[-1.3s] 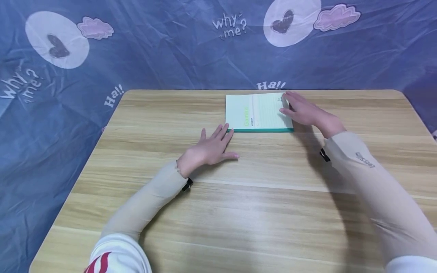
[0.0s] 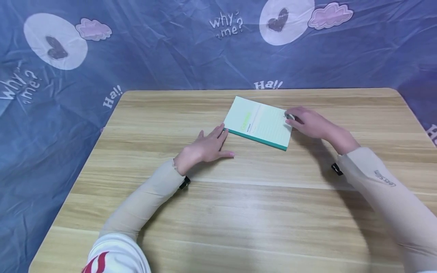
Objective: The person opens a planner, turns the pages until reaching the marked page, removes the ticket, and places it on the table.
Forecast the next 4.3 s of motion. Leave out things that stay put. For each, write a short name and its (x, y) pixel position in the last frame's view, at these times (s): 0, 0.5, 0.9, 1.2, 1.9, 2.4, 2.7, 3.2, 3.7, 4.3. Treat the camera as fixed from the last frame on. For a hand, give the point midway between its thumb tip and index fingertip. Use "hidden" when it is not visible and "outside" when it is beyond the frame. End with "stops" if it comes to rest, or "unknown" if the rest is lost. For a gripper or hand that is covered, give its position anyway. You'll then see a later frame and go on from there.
light green notebook: (259, 123) (262, 130) (264, 136) (264, 141) (261, 151) stops
right hand: (291, 116) (299, 132) (302, 149) (302, 159) (295, 186) (291, 199) (292, 196) (289, 159) unknown

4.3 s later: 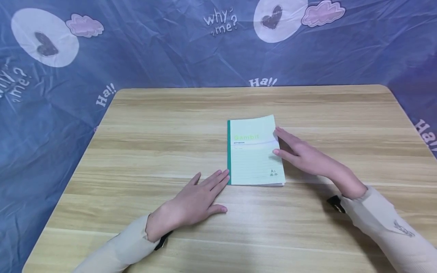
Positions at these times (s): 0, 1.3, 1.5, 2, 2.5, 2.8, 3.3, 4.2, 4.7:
light green notebook: (255, 150) (234, 141) (231, 141) (230, 146) (230, 149) stops
right hand: (280, 141) (226, 154) (227, 158) unknown

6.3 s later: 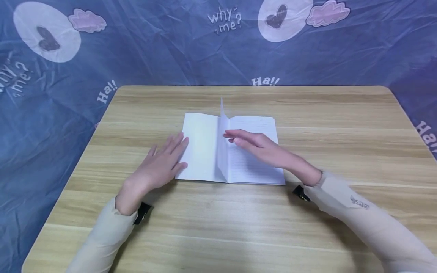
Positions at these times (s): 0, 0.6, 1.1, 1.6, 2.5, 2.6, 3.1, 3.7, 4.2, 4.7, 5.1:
left hand: (190, 151) (182, 131) (202, 159) unknown
right hand: (234, 137) (224, 158) (226, 164) (228, 158) (241, 121) (241, 121) (245, 119) (262, 116) (265, 125) (265, 143) (254, 133)

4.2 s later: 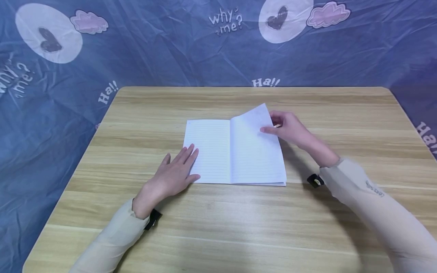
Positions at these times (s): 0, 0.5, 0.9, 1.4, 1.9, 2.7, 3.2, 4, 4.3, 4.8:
right hand: (266, 125) (266, 143) (256, 134) (238, 138) (230, 162) (232, 169) (240, 145) (243, 121) (245, 120) (258, 117)

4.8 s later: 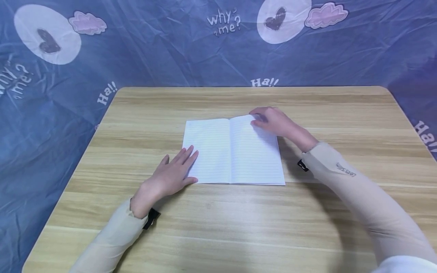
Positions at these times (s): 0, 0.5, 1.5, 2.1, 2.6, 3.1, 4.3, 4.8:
right hand: (256, 117) (261, 116) (263, 149) (245, 139) (228, 155) (225, 169) (236, 141) (242, 122)

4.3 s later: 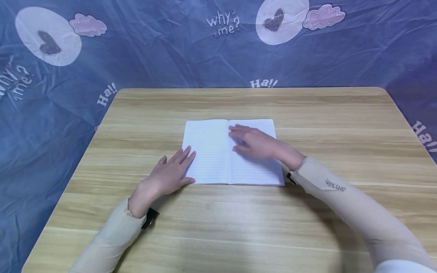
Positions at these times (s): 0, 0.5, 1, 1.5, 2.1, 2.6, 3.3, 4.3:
right hand: (236, 141) (241, 122) (242, 121) (252, 118) (261, 114) (265, 128) (255, 145) (226, 157)

